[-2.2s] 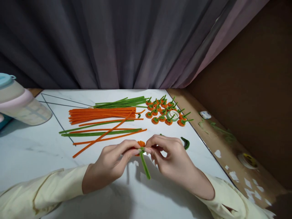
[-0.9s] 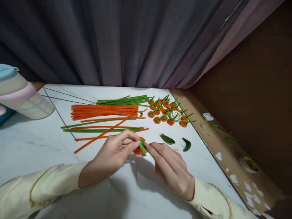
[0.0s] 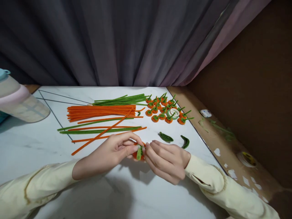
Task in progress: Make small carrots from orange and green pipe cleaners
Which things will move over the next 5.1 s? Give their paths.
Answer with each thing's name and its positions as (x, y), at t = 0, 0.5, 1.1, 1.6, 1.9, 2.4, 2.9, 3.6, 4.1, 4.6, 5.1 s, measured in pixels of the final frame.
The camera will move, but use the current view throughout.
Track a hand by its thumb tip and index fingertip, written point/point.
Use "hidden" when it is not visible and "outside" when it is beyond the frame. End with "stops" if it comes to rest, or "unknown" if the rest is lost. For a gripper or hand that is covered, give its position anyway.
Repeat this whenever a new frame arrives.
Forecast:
orange pipe cleaner carrot with green stem: (139, 152) (138, 151) (135, 147) (135, 143) (136, 142) (138, 145) (135, 146) (136, 144) (137, 154) (137, 158) (138, 151)
left hand: (140, 147)/(142, 149) (136, 146)/(137, 151) (128, 144)/(134, 149) (134, 135)/(138, 130) (137, 137)/(143, 135) (133, 144)/(144, 139) (136, 135)/(133, 138) (139, 148)/(135, 142) (141, 159)/(135, 154) (140, 153)/(136, 156) (137, 152)/(138, 148)
right hand: (144, 159)/(143, 156) (148, 166)/(141, 159) (143, 146)/(139, 155) (144, 141)/(143, 148) (143, 140)/(141, 146) (143, 144)/(145, 148) (139, 149)/(137, 142) (145, 147)/(140, 148) (146, 158)/(142, 157) (145, 162)/(139, 157) (147, 155)/(145, 157)

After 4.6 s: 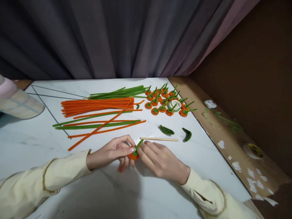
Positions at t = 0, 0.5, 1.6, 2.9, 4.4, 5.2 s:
orange pipe cleaner carrot with green stem: (134, 153) (135, 146) (138, 139) (137, 146) stops
left hand: (137, 148)/(133, 150) (134, 146)/(136, 143) (137, 142)/(137, 149) (136, 149)/(134, 153) (138, 148)/(132, 154) (135, 150)/(140, 143)
right hand: (143, 157)/(136, 151) (145, 150)/(143, 152) (142, 142)/(141, 149) (147, 150)/(145, 152) (148, 144)/(141, 146) (145, 147)/(142, 146)

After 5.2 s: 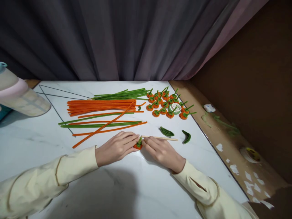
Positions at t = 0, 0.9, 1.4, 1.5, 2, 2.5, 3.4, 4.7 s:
orange pipe cleaner carrot with green stem: (138, 144) (137, 145) (137, 145) (137, 145) (137, 147) (138, 148) (132, 134) (131, 133)
left hand: (137, 149)/(142, 143) (137, 149)/(138, 143) (137, 148)/(138, 142) (136, 148)/(138, 142) (138, 143)/(143, 142) (136, 147)/(143, 143) (133, 139)/(137, 131) (133, 134)/(132, 130)
right hand: (146, 146)/(143, 145) (147, 153)/(142, 147) (146, 152)/(142, 147) (144, 152)/(141, 148) (144, 154)/(140, 149) (141, 156)/(139, 153) (140, 124)/(148, 141) (133, 129)/(140, 133)

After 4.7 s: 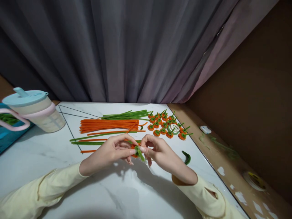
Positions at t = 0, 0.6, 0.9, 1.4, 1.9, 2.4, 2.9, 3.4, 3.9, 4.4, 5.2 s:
left hand: (138, 150)/(137, 148) (137, 153)/(139, 150) (137, 155)/(140, 154) (140, 154)/(140, 153) (139, 153)/(139, 155) (138, 152)/(140, 154) (139, 156)/(140, 153) (138, 153)/(134, 152) (137, 148)/(135, 147) (138, 150)/(137, 150) (138, 154)/(138, 144)
right hand: (138, 146)/(143, 150) (146, 151)/(143, 157) (150, 159)/(146, 159) (149, 156)/(145, 157) (148, 156)/(144, 157) (145, 155)/(144, 156) (144, 153)/(144, 156) (145, 146)/(146, 153) (149, 152)/(145, 154) (138, 152)/(144, 148) (150, 166)/(141, 153)

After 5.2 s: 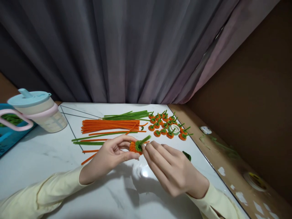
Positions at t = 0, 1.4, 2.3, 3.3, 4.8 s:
orange pipe cleaner carrot with green stem: (137, 147) (136, 167) (137, 167) (140, 166) (137, 164)
left hand: (139, 153)/(139, 144) (132, 167)/(129, 172) (132, 166)/(132, 173) (129, 175)/(136, 170) (137, 166)/(139, 166)
right hand: (152, 165)/(142, 152) (142, 174)/(138, 170) (146, 179)/(140, 173) (142, 169)/(141, 164) (143, 167)/(139, 168)

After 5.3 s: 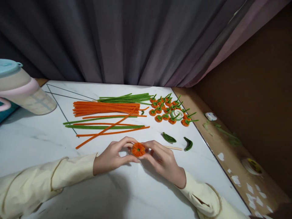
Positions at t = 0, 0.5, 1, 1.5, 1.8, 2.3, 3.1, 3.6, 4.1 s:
orange pipe cleaner carrot with green stem: (138, 150) (139, 159) (140, 149) (140, 147) (139, 147) (138, 143) (140, 143) (141, 147) (140, 149)
left hand: (138, 157)/(138, 146) (138, 161)/(138, 163) (138, 150)/(139, 145) (137, 144)/(138, 144) (136, 148)/(141, 142) (136, 144)/(135, 140) (134, 142)/(137, 141) (134, 146)/(136, 142) (134, 149)/(138, 145)
right hand: (143, 156)/(141, 148) (141, 162)/(139, 160) (140, 159)/(143, 147) (143, 151)/(141, 149) (144, 150)/(137, 150) (145, 149)/(142, 145) (153, 151)/(143, 146) (154, 150)/(145, 151) (154, 151)/(145, 153)

